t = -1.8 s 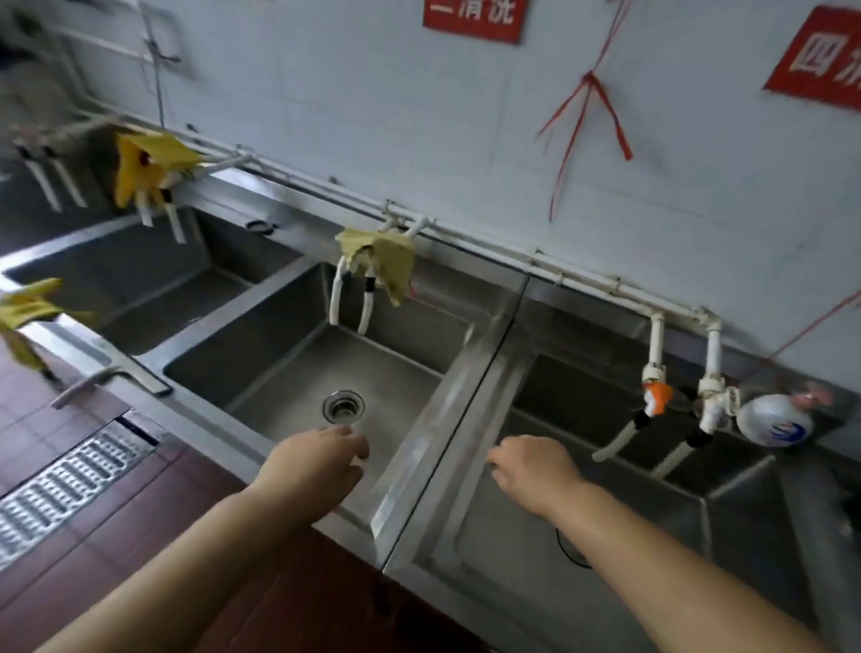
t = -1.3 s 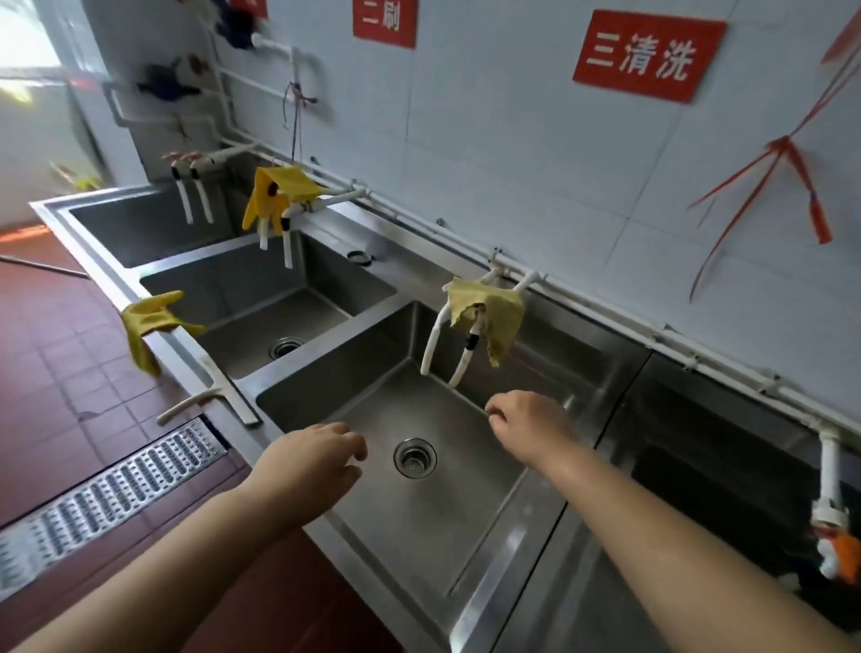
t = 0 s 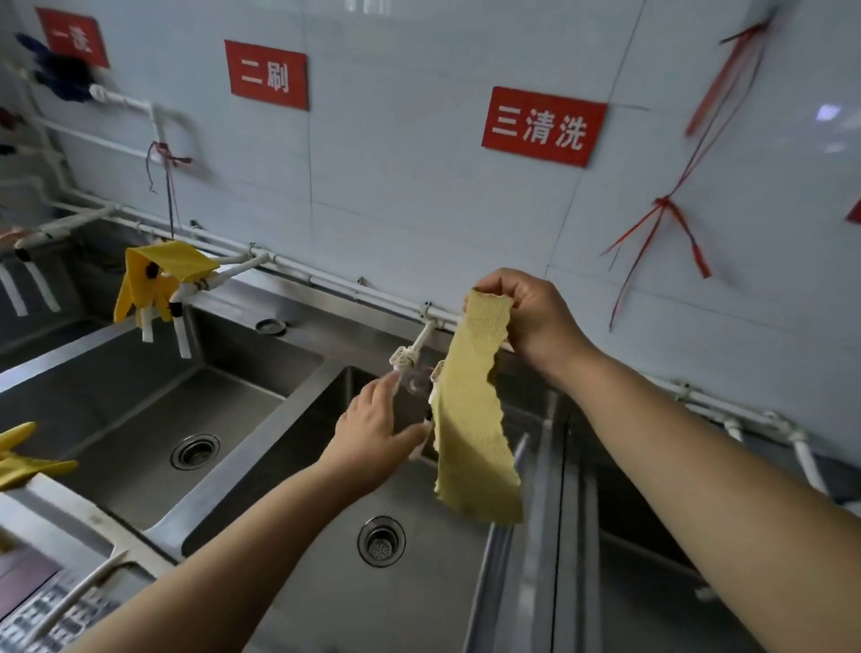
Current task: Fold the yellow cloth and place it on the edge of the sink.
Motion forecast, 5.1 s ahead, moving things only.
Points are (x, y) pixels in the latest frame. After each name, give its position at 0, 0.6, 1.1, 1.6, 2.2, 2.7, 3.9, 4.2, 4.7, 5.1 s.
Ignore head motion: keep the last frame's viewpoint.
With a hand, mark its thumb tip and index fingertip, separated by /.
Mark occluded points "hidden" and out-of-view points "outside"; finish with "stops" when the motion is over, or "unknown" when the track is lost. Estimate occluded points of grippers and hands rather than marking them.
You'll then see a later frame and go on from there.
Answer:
yellow cloth: (474, 411) (494, 499) (546, 590) outside outside outside outside outside outside outside
left hand: (427, 424)/(395, 364) (402, 513)/(418, 540) (460, 557)/(468, 514) (717, 626)/(719, 618) outside outside outside outside outside outside
right hand: (470, 305)/(465, 302) (550, 430)/(540, 429) outside outside outside outside outside outside outside outside

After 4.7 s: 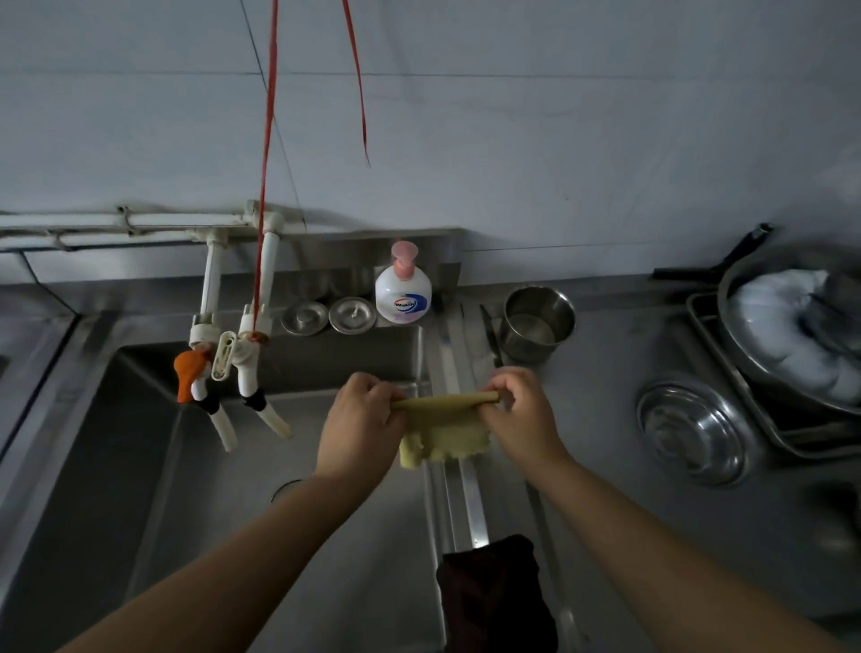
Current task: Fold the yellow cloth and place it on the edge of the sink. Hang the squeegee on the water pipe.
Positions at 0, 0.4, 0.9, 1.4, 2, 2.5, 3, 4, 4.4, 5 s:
yellow cloth: (444, 425) (469, 397) (456, 386) (454, 383) (464, 384) stops
left hand: (398, 404)/(407, 392) (430, 356)/(417, 346) (427, 382)/(419, 345) (405, 391)/(417, 370) outside/(16, 599) unknown
right hand: (480, 404)/(481, 395) (492, 346)/(494, 341) (485, 361)/(484, 336) (472, 381)/(461, 374) (208, 520)/(214, 513) outside outside outside outside outside

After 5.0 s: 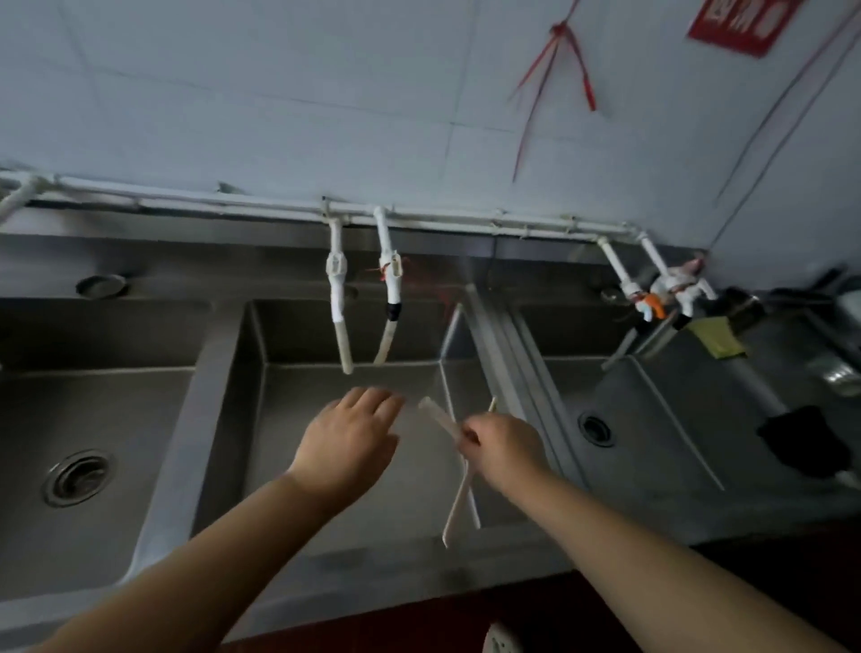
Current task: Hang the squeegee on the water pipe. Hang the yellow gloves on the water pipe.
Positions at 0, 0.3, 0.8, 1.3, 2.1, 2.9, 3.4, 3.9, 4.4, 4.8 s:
white squeegee: (465, 455) (571, 363) (573, 288) (556, 286) stops
left hand: (385, 472)/(394, 420) (491, 376)/(489, 370) (536, 309)/(532, 300) (513, 349)/(513, 330) (523, 321)/(516, 311) (196, 607)/(197, 586) outside outside outside outside
right hand: (453, 435)/(462, 441) (578, 345)/(581, 350) (580, 274)/(580, 277) (561, 271)/(563, 274) (571, 295)/(567, 295) (353, 454)/(355, 462) (13, 614)/(27, 627) outside outside outside

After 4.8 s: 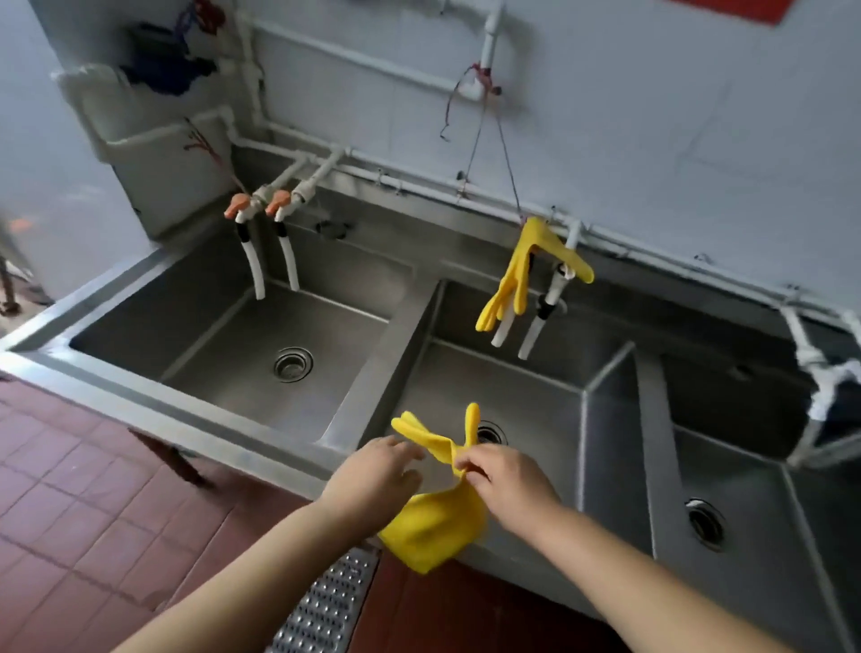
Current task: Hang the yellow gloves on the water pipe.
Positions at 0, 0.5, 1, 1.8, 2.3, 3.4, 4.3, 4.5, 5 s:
yellow rubber glove: (435, 512) (485, 447) (467, 382) (424, 367) (411, 432) outside outside outside outside
yellow rubber glove: (527, 263) (527, 263) (527, 263) (503, 272) (450, 383) outside outside outside outside
left hand: (419, 466)/(425, 451) (523, 371)/(519, 374) (501, 324)/(494, 322) (439, 283)/(440, 288) (441, 340)/(444, 353) outside outside outside outside
right hand: (465, 472)/(455, 467) (512, 424)/(504, 426) (522, 352)/(504, 335) (518, 209)/(522, 213) (454, 366)/(468, 379) outside outside outside outside

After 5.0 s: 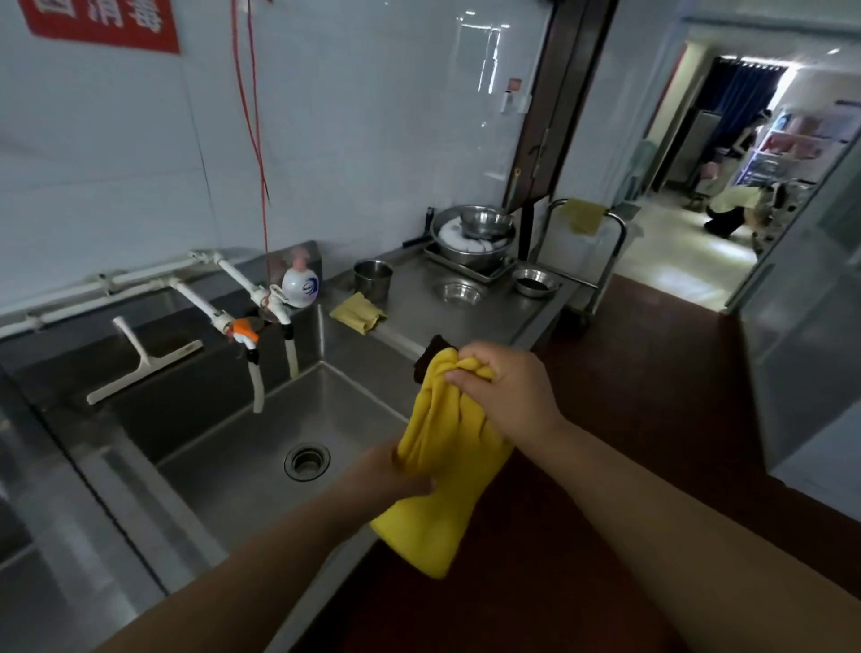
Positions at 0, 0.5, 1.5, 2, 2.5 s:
yellow rubber glove: (441, 471) (439, 348) (275, 232) (282, 265) (281, 277)
yellow rubber glove: (468, 438) (460, 329) (291, 225) (292, 255) (287, 263)
left hand: (441, 487)/(432, 448) (409, 402)/(405, 397) (191, 197)/(189, 193) (259, 230)/(259, 232) (253, 243)/(255, 243)
right hand: (444, 373)/(451, 367) (456, 274)/(463, 272) (321, 221)/(322, 226) (319, 259)/(318, 261) (313, 272)/(312, 270)

